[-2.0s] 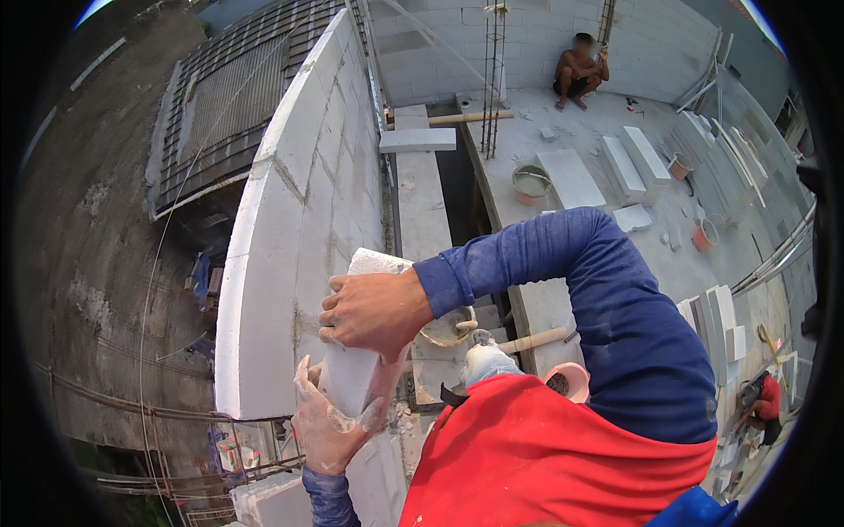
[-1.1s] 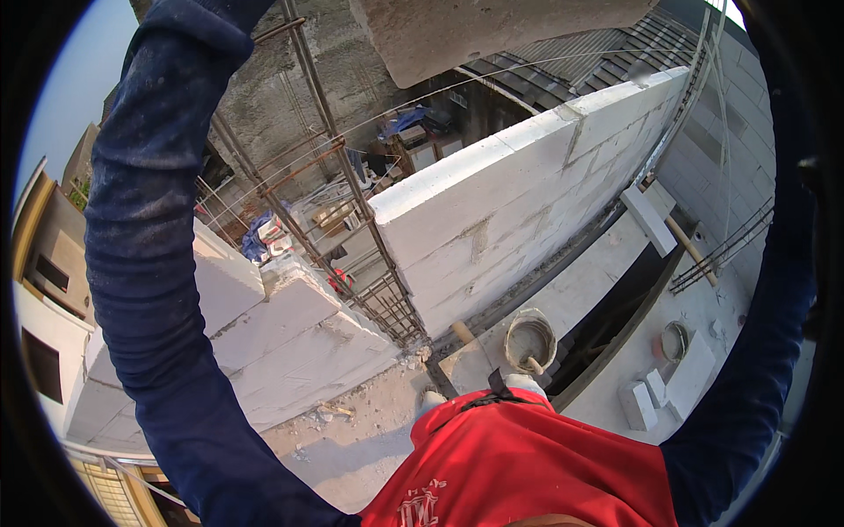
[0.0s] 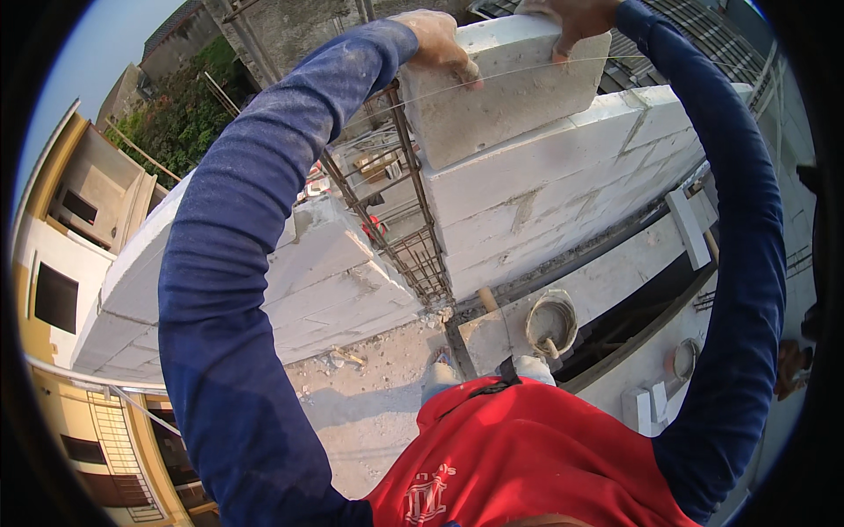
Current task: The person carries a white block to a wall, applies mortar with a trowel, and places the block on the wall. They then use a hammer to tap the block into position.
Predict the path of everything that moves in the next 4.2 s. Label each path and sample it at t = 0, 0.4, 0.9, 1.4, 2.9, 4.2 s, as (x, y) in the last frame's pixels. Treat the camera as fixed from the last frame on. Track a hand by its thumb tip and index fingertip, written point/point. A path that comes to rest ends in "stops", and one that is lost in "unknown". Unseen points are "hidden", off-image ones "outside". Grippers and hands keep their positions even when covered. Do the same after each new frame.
white concrete block: (504, 90) (501, 98) (498, 103) (497, 101) (495, 102) (483, 90)
left hand: (472, 85)/(441, 50) (468, 94)/(440, 56) (470, 97)/(439, 54) (470, 98)/(441, 52) (437, 180)/(391, 131) (422, 179)/(391, 139)
right hand: (564, 60)/(530, 26) (560, 69)/(525, 33) (558, 72)/(524, 46) (550, 76)/(520, 44) (532, 41)/(546, 33) (515, 26)/(540, 22)

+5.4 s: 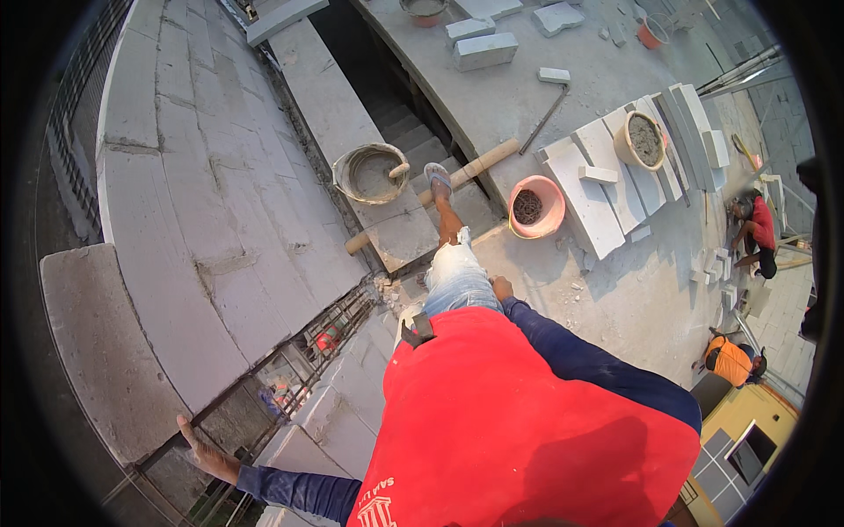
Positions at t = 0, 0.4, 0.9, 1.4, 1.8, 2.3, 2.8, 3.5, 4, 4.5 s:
claw hammer with yellow handle: (443, 373) (443, 373) (443, 373) (443, 373) (443, 373) (443, 373) (450, 366) (456, 365) (457, 326) (492, 250)
left hand: (191, 428)/(175, 417) (210, 417)/(184, 417) (253, 416)/(222, 438) (455, 360)/(441, 373) (507, 361)/(506, 365) (464, 380)/(468, 379) (457, 375)/(443, 377) (469, 373)/(466, 374) (463, 325)/(457, 323) (481, 294)/(466, 276)
right hand: (489, 284)/(492, 285) (534, 236)/(534, 236) (491, 221)/(487, 215) (447, 177)/(450, 175) (441, 227)/(443, 226) (522, 280)/(530, 277) (524, 295)/(527, 288) (526, 292)/(530, 284) (479, 301)/(487, 314) (476, 253)/(476, 257)

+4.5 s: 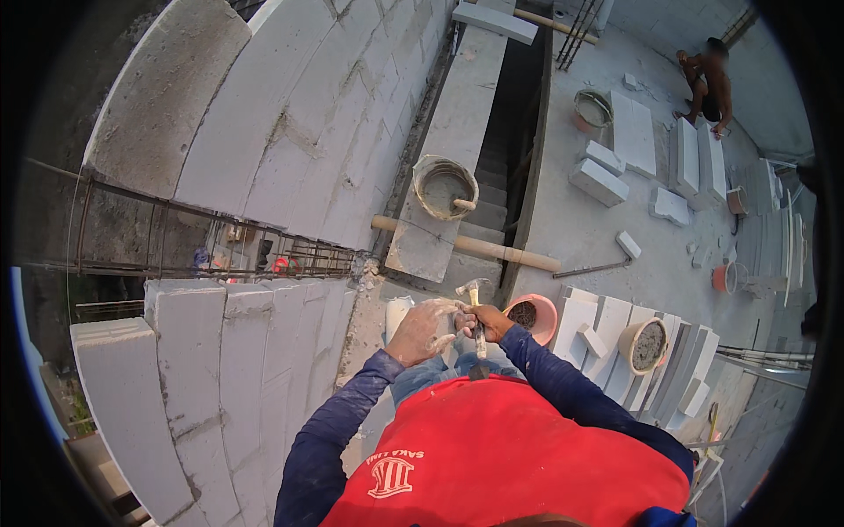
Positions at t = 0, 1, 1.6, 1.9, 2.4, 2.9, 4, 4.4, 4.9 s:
white concrete block: (165, 95) (171, 74) (173, 78) (174, 74) (172, 68) (172, 75) (155, 92) stops
claw hammer with yellow handle: (477, 316) outside outside outside outside (185, 3) outside outside outside
left hand: (448, 333)/(451, 311) (143, 119)/(105, 99) (144, 122)/(111, 103) (141, 121)/(111, 102) (142, 118)/(111, 99) (143, 124)/(114, 101) (54, 177)/(46, 194) (93, 177)/(91, 206) (169, 193)/(155, 217)
right hand: (465, 308)/(462, 311) outside outside outside outside outside outside outside outside

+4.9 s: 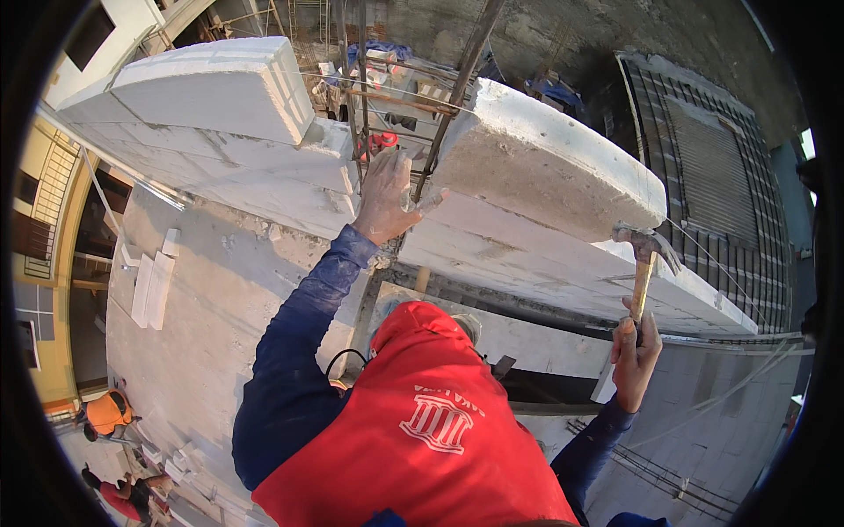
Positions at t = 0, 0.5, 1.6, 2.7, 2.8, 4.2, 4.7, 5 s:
claw hammer with yellow handle: (642, 279) (609, 299) (680, 272) (669, 242) (669, 241) hidden (513, 354) (559, 313)
left hand: (442, 186)/(419, 163) (430, 193)/(404, 176) (418, 191)/(399, 177) (414, 196)/(401, 177) (413, 196)/(400, 177) (504, 301)/(504, 294) (455, 252)/(441, 231) (440, 209)/(404, 166)
right hand: (630, 317)/(626, 301) (599, 333)/(599, 319) (664, 317)/(661, 296) (666, 287)/(663, 275) (666, 288)/(664, 275) (466, 420)/(465, 428) (507, 361)/(505, 369) (551, 326)/(555, 324)

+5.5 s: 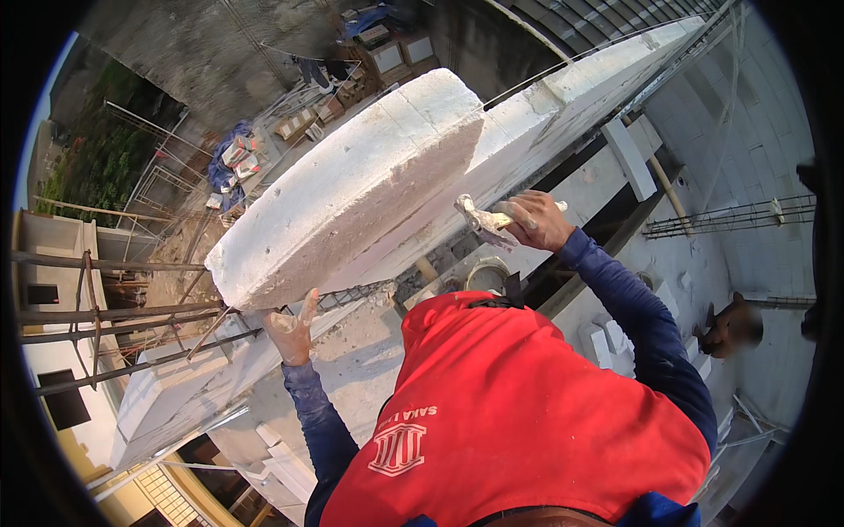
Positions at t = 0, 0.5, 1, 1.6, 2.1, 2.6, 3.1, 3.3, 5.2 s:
claw hammer with yellow handle: (494, 220) (487, 206) (488, 209) (562, 78) (511, 121) (440, 271) (430, 251) (437, 249) (521, 388)
left hand: (314, 299)/(270, 283) (298, 302)/(305, 279) (286, 303)/(311, 286) (311, 297)/(308, 276) (330, 291)/(287, 257) (325, 301)/(296, 271) (302, 302)/(314, 281) (289, 310)/(315, 290) (533, 129)/(521, 82)
right hand: (506, 221)/(504, 210) (498, 210)/(499, 198) (501, 212)/(500, 201) (554, 109)/(542, 89) (508, 160)/(514, 147) (457, 280)/(457, 266) (450, 257)/(446, 243) (455, 257)/(452, 242) (517, 386)/(512, 391)

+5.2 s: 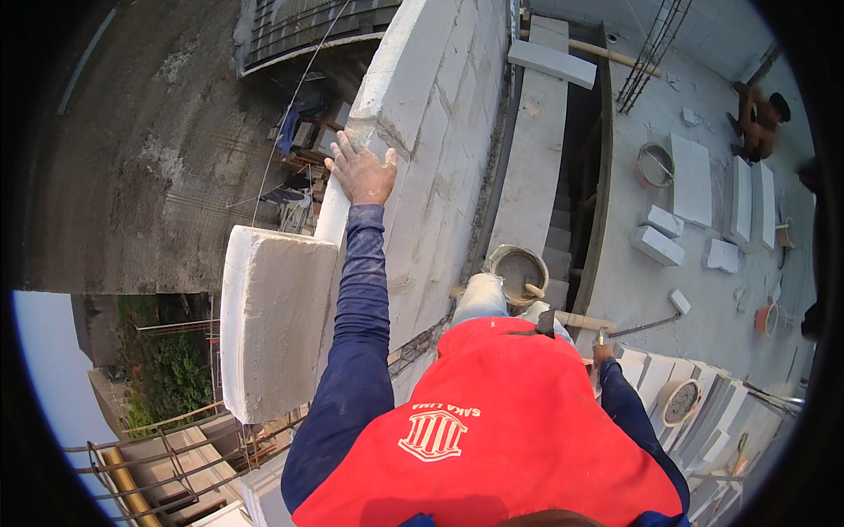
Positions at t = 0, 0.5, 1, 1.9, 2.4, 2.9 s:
claw hammer with yellow handle: (601, 340) (545, 344) (540, 372) (535, 391) (548, 403) (566, 400)
left hand: (386, 151)/(344, 131) (390, 134)/(361, 123) (497, 252)/(496, 239) (493, 262)/(491, 261) (461, 275)/(459, 275) (486, 341)/(481, 343)
right hand: (596, 341)/(595, 348) (539, 346)/(539, 352) (533, 374)/(527, 380) (519, 399)/(519, 399) (529, 424)/(533, 421) (570, 410)/(570, 410)

